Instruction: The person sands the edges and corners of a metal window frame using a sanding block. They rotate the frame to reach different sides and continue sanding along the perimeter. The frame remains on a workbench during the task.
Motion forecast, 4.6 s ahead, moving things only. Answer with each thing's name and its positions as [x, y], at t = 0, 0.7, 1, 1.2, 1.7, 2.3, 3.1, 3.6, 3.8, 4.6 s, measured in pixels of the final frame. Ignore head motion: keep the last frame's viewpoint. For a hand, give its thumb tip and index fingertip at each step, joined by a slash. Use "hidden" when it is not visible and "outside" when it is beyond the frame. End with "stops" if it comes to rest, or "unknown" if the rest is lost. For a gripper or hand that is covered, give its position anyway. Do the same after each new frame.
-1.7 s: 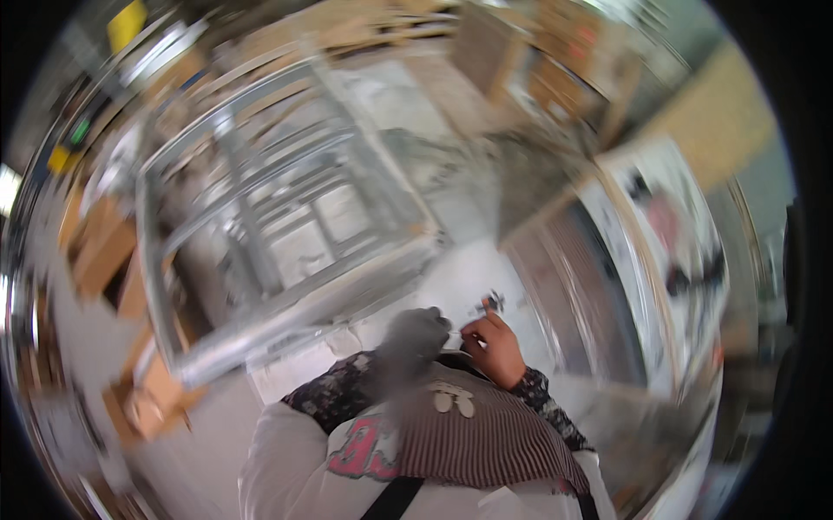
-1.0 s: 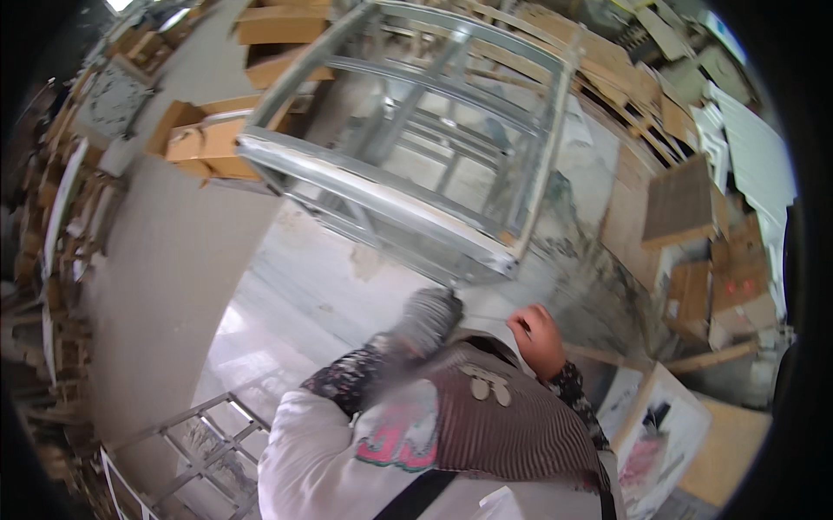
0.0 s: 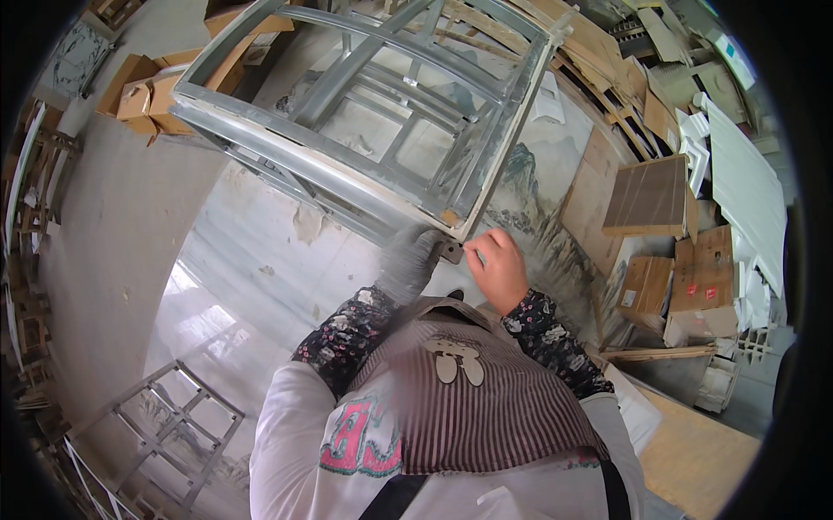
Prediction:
thin pen-like tool: [466, 247] [467, 248] [467, 249] [460, 249] [455, 248] [447, 248] [449, 232] [440, 230] stops
left hand: [440, 247]/[440, 234] [440, 248]/[443, 241] [440, 250]/[442, 243] [434, 252]/[436, 244] [429, 249]/[432, 240] [423, 245]/[427, 235] [439, 261]/[439, 251] [436, 259]/[437, 250] [434, 259]/[435, 252] [421, 265]/[421, 257]
right hand: [471, 250]/[472, 247] [471, 253]/[471, 252] [470, 257]/[473, 256] [464, 254]/[465, 253] [460, 254]/[460, 252] [452, 253]/[451, 250] [453, 234]/[456, 231] [442, 229]/[446, 225] [443, 231]/[448, 227] [447, 236]/[447, 232]

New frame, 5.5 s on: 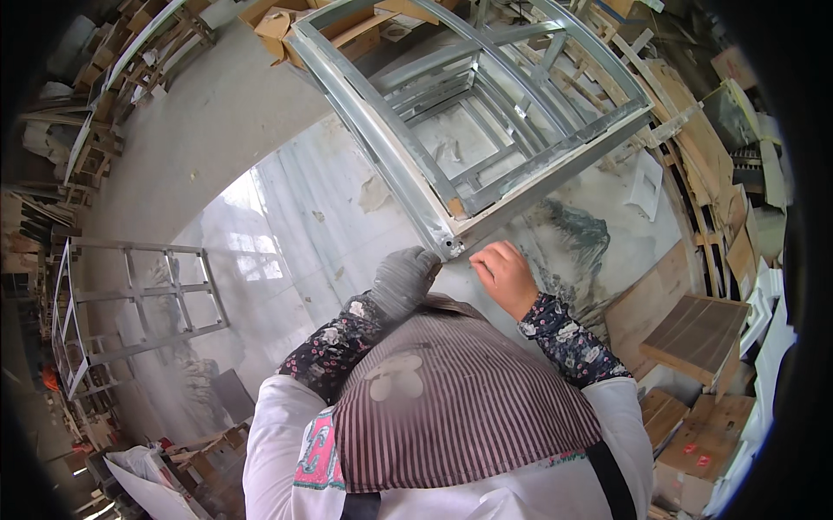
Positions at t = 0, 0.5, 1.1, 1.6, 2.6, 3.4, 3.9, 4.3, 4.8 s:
small metal corner bracket: [435, 268] [452, 247] [459, 252] [455, 251] [450, 253] [471, 265] [506, 276] hidden hidden
thin pen-like tool: [469, 260] [478, 257] [470, 253] [472, 268] [461, 239] [522, 258] [555, 263] [565, 271] [672, 243]
left hand: [432, 274]/[432, 265] [438, 238]/[437, 232] [452, 243]/[456, 238] [439, 253]/[445, 242] [433, 259]/[434, 250] [479, 266]/[479, 247] [517, 269]/[528, 250] [549, 220]/[555, 212] [614, 168]/[618, 163]
right hand: [476, 264]/[477, 259] [472, 259]/[476, 255] [472, 256]/[475, 254] [470, 269]/[472, 266] [469, 267]/[465, 242] [527, 266]/[528, 261] [559, 274]/[560, 270] [575, 284]/[573, 278] [672, 251]/[668, 253]

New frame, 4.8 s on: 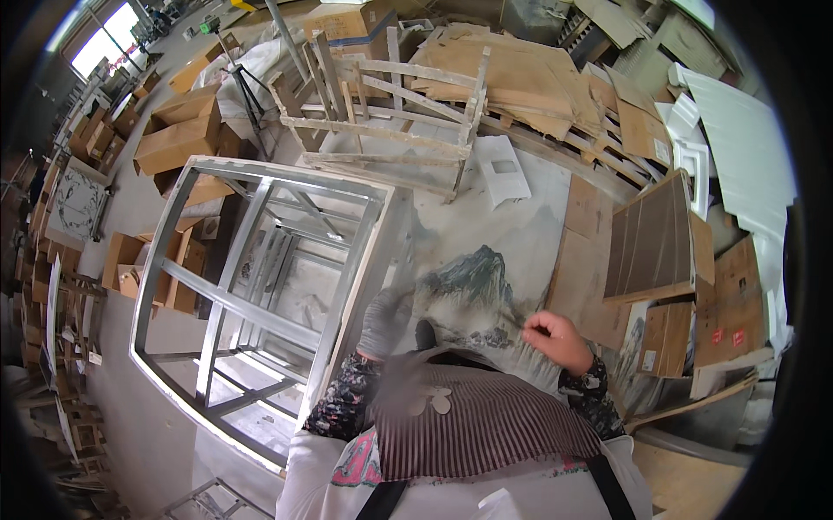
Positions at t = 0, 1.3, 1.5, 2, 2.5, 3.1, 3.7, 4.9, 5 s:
small metal corner bracket: hidden [420, 216] [404, 205] stops
thin pen-like tool: [518, 324] [411, 192] [398, 194] [392, 192] [394, 187] [395, 186] [394, 194] stops
left hand: [406, 301]/[410, 286] [417, 219]/[402, 215] [403, 213]/[390, 215] [399, 205]/[389, 211] [403, 202]/[397, 210] [402, 204]/[391, 207] [399, 211]/[390, 212] stops
right hand: [520, 337]/[518, 338] [415, 184]/[412, 183] [402, 190]/[398, 187] [392, 188]/[390, 183] [395, 185]/[394, 178] [397, 184]/[395, 177] [396, 190]/[395, 185] stops

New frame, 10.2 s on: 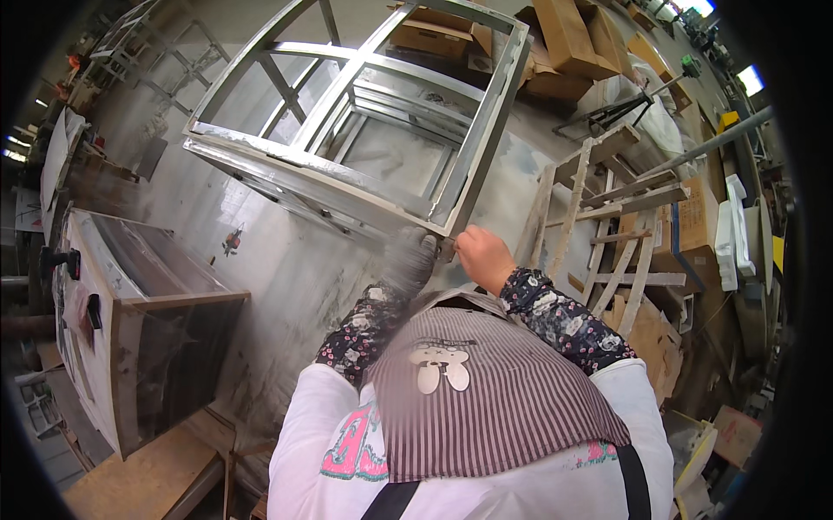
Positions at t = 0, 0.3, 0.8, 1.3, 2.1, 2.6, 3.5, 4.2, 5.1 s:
small metal corner bracket: [445, 250] [445, 250] [436, 267] [445, 251] [440, 252] [439, 250] [441, 247] [438, 247] [437, 253]
thin pen-like tool: [454, 243] [453, 241] [457, 261] [451, 235] [439, 237] [441, 229] [443, 230] [442, 231] hidden
left hand: [431, 247]/[432, 241] [432, 248]/[433, 243] [437, 263]/[433, 255] [436, 255]/[431, 251] [430, 260]/[429, 255] [427, 262]/[428, 255] [434, 262]/[430, 258] [430, 264]/[425, 259] [427, 260]/[426, 256]
right hand: [460, 253]/[463, 249] [459, 251]/[462, 247] [468, 262]/[466, 260] [459, 238]/[457, 234] [444, 238]/[443, 233] [447, 233]/[449, 228] [452, 233]/[452, 229] [451, 231]/[450, 228] [463, 252]/[450, 240]

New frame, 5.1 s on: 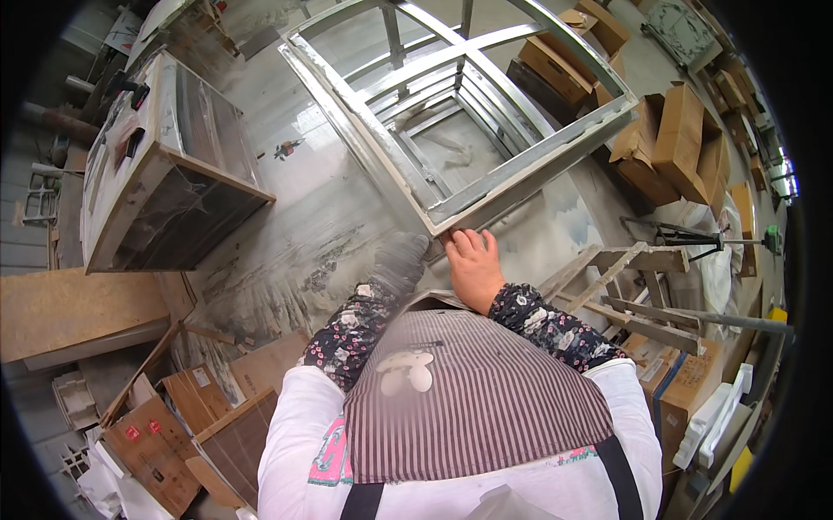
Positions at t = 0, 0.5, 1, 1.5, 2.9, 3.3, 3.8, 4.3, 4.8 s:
small metal corner bracket: [433, 251] [418, 272] [432, 282] [446, 292] [439, 258] stops
thin pen-like tool: hidden hidden [509, 265] [469, 278] [450, 257] [449, 257] [447, 257] [448, 246] hidden
left hand: [421, 252]/[422, 248] [427, 278]/[419, 270] [449, 271]/[439, 250] [443, 298]/[447, 285] [428, 253]/[427, 247] [428, 254]/[426, 245] [422, 260]/[428, 248] [423, 266]/[428, 254] [422, 267]/[423, 255]
right hand: [454, 264]/[449, 246] [479, 259]/[478, 240] [509, 260]/[494, 261] [477, 272]/[467, 280] [453, 263]/[453, 260] [453, 259]/[454, 257] [455, 262]/[454, 258] [456, 268]/[450, 249] [456, 275]/[448, 251]

